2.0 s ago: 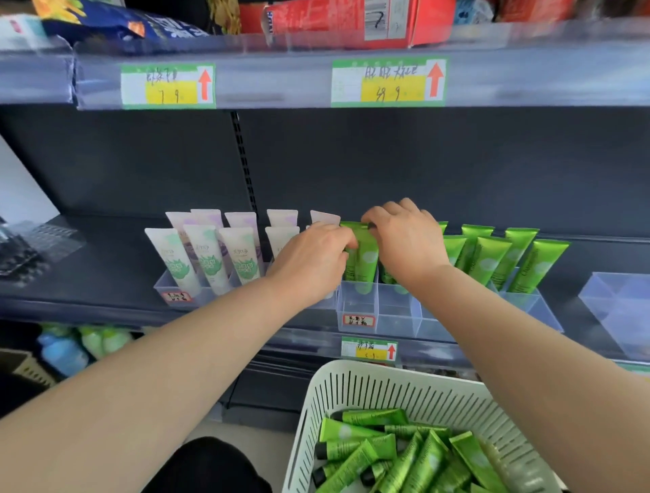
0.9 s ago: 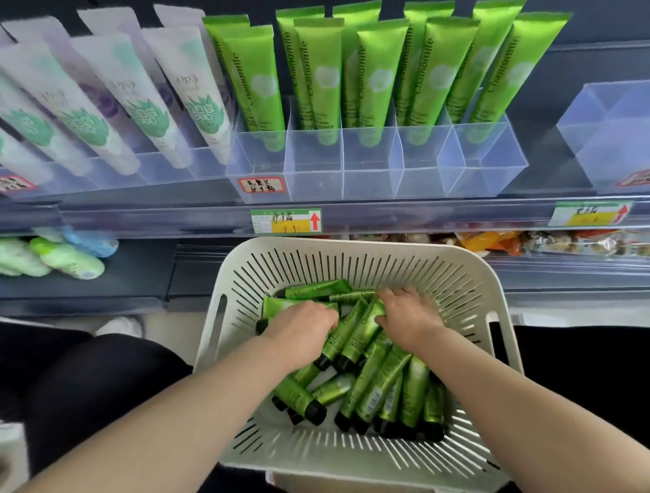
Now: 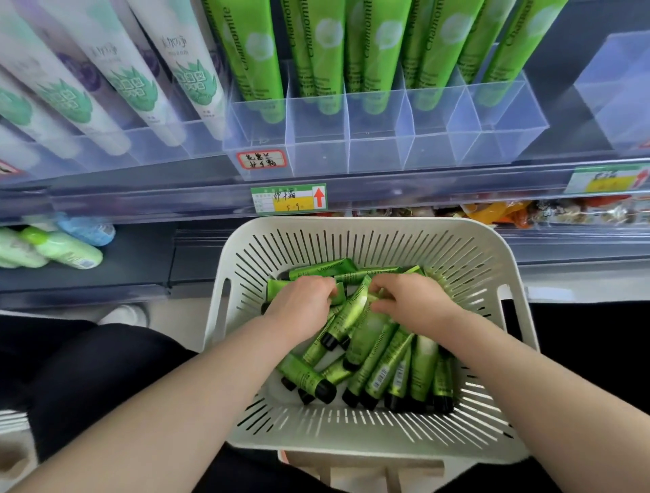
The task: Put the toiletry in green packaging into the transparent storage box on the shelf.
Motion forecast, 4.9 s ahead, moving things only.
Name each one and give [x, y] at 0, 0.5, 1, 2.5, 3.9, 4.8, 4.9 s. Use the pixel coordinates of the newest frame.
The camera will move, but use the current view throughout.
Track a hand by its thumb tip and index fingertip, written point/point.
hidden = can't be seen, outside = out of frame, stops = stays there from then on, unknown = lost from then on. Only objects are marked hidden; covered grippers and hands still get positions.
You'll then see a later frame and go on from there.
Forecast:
green tube with black cap: [347, 313] [374, 291] [380, 299] [535, 53] [523, 37] stops
green tube with black cap: [367, 335] [417, 295] [417, 299] [600, 31] [546, 60] stops
green tube with black cap: hidden hidden hidden hidden [423, 292] [401, 283] [412, 279]
left hand: [323, 293]/[335, 289] [354, 292]/[360, 278] [367, 302]/[375, 294] outside/[527, 9] [378, 252]/[395, 248] [344, 304]/[355, 297] [356, 311]/[365, 304]
right hand: [370, 304]/[370, 291] [411, 272]/[407, 266] [409, 276]/[405, 271] outside [435, 272]/[412, 258] [399, 283]/[404, 269] [413, 280]/[412, 261]

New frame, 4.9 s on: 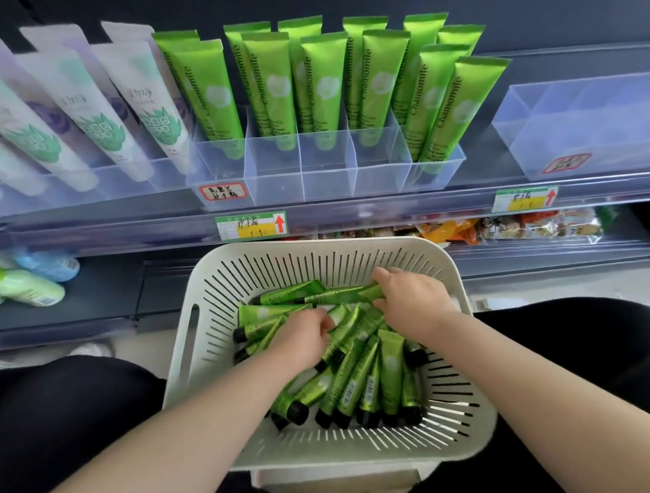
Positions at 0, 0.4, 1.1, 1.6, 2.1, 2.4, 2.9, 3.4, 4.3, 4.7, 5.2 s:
green tube with black cap: [341, 333] [363, 326] [322, 319] [377, 80] [395, 102] [380, 96] stops
green tube with black cap: [372, 295] [393, 310] [392, 292] [453, 162] [472, 155] [462, 117] [392, 114] [404, 116] stops
green tube with black cap: hidden hidden [363, 380] [363, 380] [363, 380] [363, 380] [363, 380] [363, 380] [363, 380] [357, 382] [350, 375]
green tube with black cap: [391, 374] [391, 374] [391, 374] [391, 374] [391, 374] [391, 374] [391, 374] [391, 374] [395, 344] [399, 331] [394, 324]
left hand: [324, 330]/[333, 322] [354, 337]/[359, 331] [314, 280]/[330, 282] [330, 5]/[362, 1] [367, 44]/[387, 42] [350, 25]/[379, 16] [320, 88]/[346, 85] [317, 188]/[343, 192] [326, 332]/[337, 322] [346, 343]/[359, 324] [338, 336]/[342, 334]
right hand: [372, 295]/[371, 278] [385, 295]/[383, 282] [393, 267]/[383, 258] [473, 110]/[457, 95] [494, 99]/[477, 86] [490, 55]/[475, 42] [405, 55]/[394, 41] [397, 162]/[377, 145] [393, 320]/[372, 305] [398, 304]/[383, 295] [395, 305]/[371, 297]

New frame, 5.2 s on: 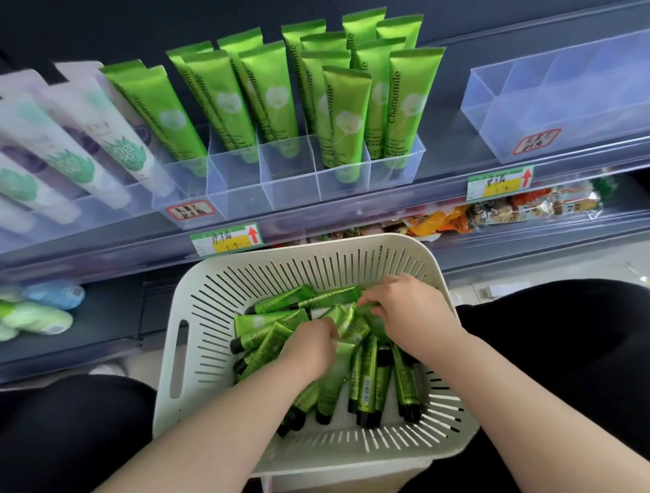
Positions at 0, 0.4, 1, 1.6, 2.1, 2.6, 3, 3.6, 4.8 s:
green tube with black cap: [335, 378] [280, 299] [223, 81] [251, 121] [228, 113] stops
green tube with black cap: [376, 323] [339, 257] [326, 175] [303, 135] [279, 130] [270, 134] stops
green tube with black cap: [266, 351] [266, 351] [266, 351] [266, 351] [266, 351] [266, 351] [266, 351] hidden [303, 367]
green tube with black cap: hidden [349, 338] [349, 338] [349, 338] [349, 338] [349, 338] [349, 338] [349, 338] [337, 343]
left hand: [328, 339]/[333, 337] [274, 252]/[284, 254] [188, 34]/[210, 21] [212, 55]/[228, 42] [182, 95]/[200, 81] [219, 174]/[241, 169] [263, 282]/[281, 279] [269, 318]/[283, 310] [292, 379]/[288, 357]
right hand: [375, 304]/[351, 298] [350, 235]/[327, 224] [332, 124]/[308, 112] [305, 63]/[273, 45] [274, 77]/[244, 50] [295, 130]/[271, 117] [363, 282]/[349, 276] [382, 329]/[355, 303] [328, 333]/[326, 321]

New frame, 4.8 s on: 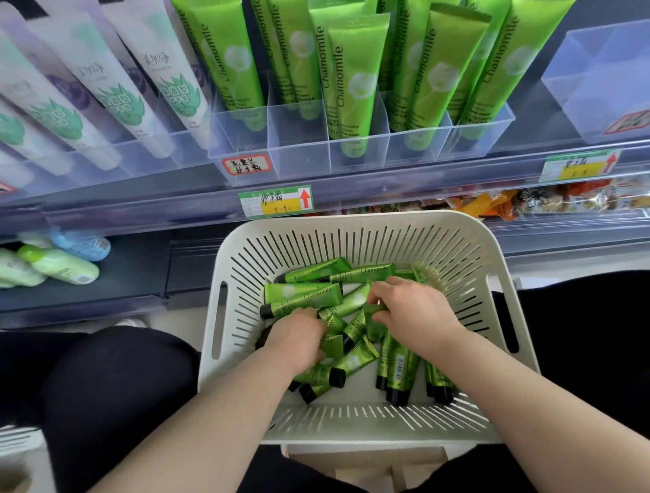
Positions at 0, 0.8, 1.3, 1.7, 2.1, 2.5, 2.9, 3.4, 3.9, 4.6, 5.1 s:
green tube with black cap: [331, 341] [301, 147] [290, 78] [278, 81] [267, 75] stops
green tube with black cap: [376, 320] [373, 203] [364, 152] [343, 109] [295, 70] [299, 100] [304, 81] stops
green tube with black cap: [317, 375] [317, 375] [317, 375] [317, 375] [317, 375] [317, 375] [317, 375] [317, 375] [309, 377] [312, 305] [216, 123]
green tube with black cap: hidden hidden hidden hidden hidden hidden hidden hidden [405, 293] [383, 292] [345, 182]
left hand: [322, 351]/[318, 329] [294, 104]/[292, 69] [277, 17]/outside [222, 16]/outside [191, 46]/[229, 28] [207, 94]/[235, 88] [266, 203]/[291, 197] [292, 340]/[306, 336] [282, 365]/[282, 363] [319, 292]/[319, 275] [211, 76]/[212, 34]
right hand: [369, 309]/[367, 297] [379, 177]/[372, 156] [371, 103]/[362, 73] [345, 43]/[336, 6] outside [276, 45]/[267, 9] [316, 176]/[299, 153] [401, 309]/[382, 291] [422, 324]/[392, 302] [386, 268]/[383, 266] [340, 115]/[332, 112]

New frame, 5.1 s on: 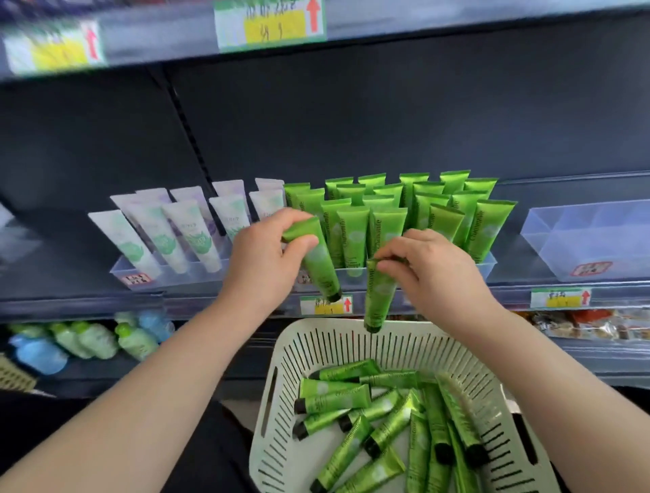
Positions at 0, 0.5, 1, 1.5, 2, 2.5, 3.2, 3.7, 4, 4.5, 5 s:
green tube with black cap: [315, 259] [308, 232] [314, 168] stops
green tube with black cap: [380, 295] [360, 265] [321, 238] [310, 239] [333, 180] stops
left hand: [313, 235]/[316, 216] [303, 204]/[307, 191] [272, 205]/[280, 191] [264, 223]/[277, 222] [298, 253]/[312, 241] [364, 309]/[354, 256] [382, 295]/[360, 247] [383, 272]/[361, 230] [382, 261]/[360, 220] [379, 246]/[360, 208] [375, 240]/[359, 201]
right hand: [379, 258]/[374, 255] [359, 225]/[353, 223] [317, 193]/[311, 192] [308, 203]/[304, 203] [370, 252]/[357, 241] [434, 301]/[446, 262] [428, 282]/[444, 248] [423, 257]/[438, 227] [420, 243]/[434, 215] [410, 228]/[429, 203] [407, 222]/[427, 198]

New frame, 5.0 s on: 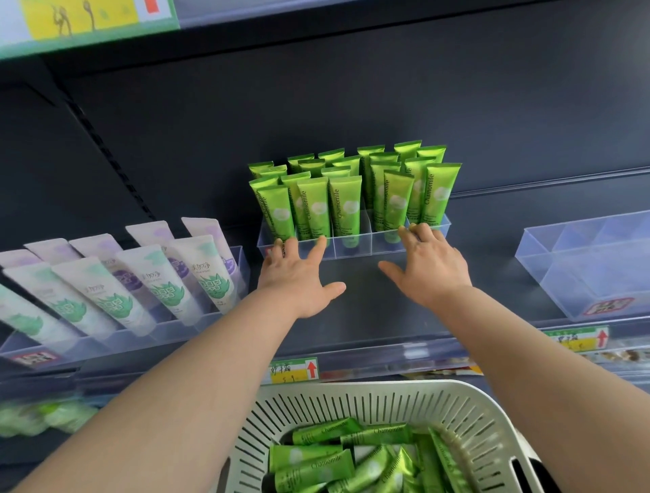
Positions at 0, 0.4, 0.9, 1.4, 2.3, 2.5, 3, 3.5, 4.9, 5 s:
transparent divided storage box: [592, 264] [592, 264] outside [506, 274] [469, 275] [464, 276] [402, 280] [353, 289] [357, 281] [357, 281]
left hand: [344, 281]/[322, 232] [338, 277]/[323, 225] [391, 292]/[384, 241] [365, 299]/[373, 256] [419, 332]/[421, 273] [434, 335]/[426, 282] [365, 331]/[354, 297] [320, 332]/[312, 298] outside/[324, 452] [309, 487]/[320, 447]
right hand: [381, 256]/[403, 223] [404, 277]/[425, 232] [504, 287]/[546, 259] [467, 295]/[446, 247] [482, 316]/[480, 263] [504, 324]/[520, 272] [464, 328]/[464, 294] [410, 334]/[401, 287] [433, 492]/[424, 457] [445, 489]/[434, 449]

